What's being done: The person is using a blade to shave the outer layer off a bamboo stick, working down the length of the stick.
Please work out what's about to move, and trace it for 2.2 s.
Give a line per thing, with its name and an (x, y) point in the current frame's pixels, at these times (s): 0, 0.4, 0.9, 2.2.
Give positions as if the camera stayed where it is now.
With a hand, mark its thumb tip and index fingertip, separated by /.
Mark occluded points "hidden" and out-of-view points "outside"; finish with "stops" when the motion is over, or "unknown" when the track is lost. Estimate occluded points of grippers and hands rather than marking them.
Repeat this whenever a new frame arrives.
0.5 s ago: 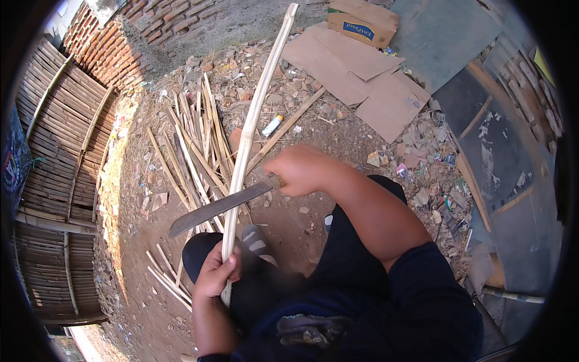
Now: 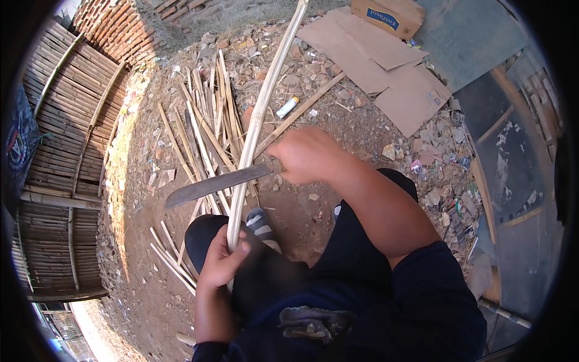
machete: (223, 182) (225, 168) (230, 148) (241, 97)
right hand: (287, 165)/(283, 151) (290, 156)/(284, 142) (289, 156)/(280, 148) (293, 132)/(288, 121)

